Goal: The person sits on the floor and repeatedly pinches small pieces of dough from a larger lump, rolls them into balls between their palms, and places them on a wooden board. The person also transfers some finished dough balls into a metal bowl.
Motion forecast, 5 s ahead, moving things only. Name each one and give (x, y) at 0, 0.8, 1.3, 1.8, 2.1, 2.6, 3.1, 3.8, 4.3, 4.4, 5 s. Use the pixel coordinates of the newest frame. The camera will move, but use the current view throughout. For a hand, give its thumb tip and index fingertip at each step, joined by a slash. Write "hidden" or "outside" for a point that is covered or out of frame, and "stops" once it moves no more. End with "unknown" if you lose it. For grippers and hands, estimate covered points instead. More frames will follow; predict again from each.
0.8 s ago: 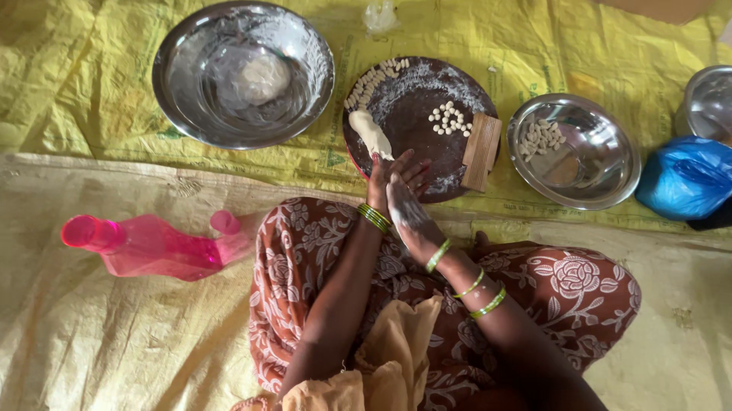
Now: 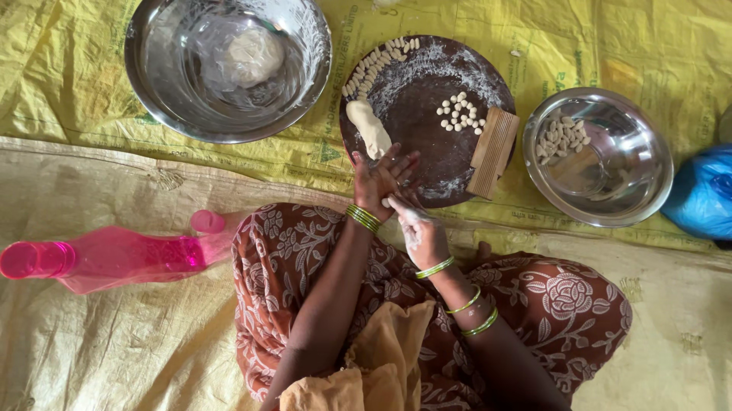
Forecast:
left hand: (354, 155)/(398, 146) (366, 157)/(406, 151) (430, 189)/(441, 180) (425, 190)/(431, 177) (424, 186)/(427, 180) (390, 165)/(392, 169) (367, 155)/(371, 150) (358, 153)/(361, 147) (366, 156)/(370, 152) stops
right hand: (402, 220)/(391, 199) (399, 214)/(395, 200) (442, 192)/(439, 187) (438, 182)/(430, 181) (432, 188)/(425, 183) (430, 194)/(424, 191) (440, 187)/(440, 177) (439, 186)/(431, 181) (439, 191)/(440, 181) (444, 187)/(442, 182) (433, 192)/(434, 183)

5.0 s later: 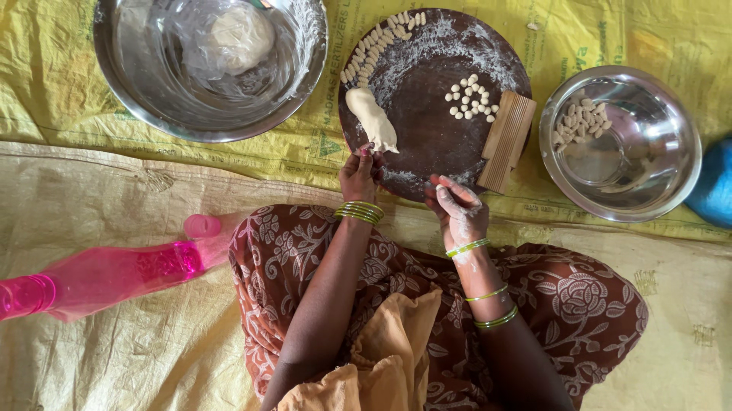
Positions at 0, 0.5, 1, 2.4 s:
small dough ball: (439, 188) (446, 168) (452, 149) (452, 149)
left hand: (365, 148)/(373, 146) (378, 153)/(384, 153) (404, 180)/(401, 173) (386, 163)/(393, 167)
right hand: (442, 192)/(443, 181) (472, 143)/(473, 129) (416, 180)/(416, 173) (394, 155)/(396, 150)

